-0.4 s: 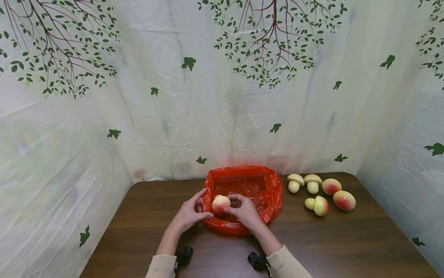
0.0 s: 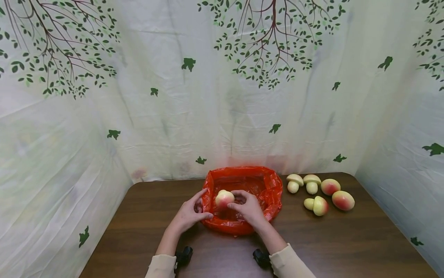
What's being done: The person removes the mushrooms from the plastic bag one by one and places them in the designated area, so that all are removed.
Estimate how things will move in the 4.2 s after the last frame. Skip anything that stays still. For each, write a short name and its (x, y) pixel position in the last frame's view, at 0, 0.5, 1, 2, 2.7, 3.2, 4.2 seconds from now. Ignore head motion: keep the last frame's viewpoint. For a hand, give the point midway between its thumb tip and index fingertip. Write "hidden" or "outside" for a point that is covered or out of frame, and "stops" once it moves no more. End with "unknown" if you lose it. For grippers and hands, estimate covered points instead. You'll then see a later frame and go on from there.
red and yellow toy mushroom: (224, 199) (235, 189) (249, 185) (273, 186) (286, 191) (290, 193) (295, 199)
right hand: (223, 198) (234, 189) (248, 184) (272, 185) (285, 190) (289, 193) (293, 199)

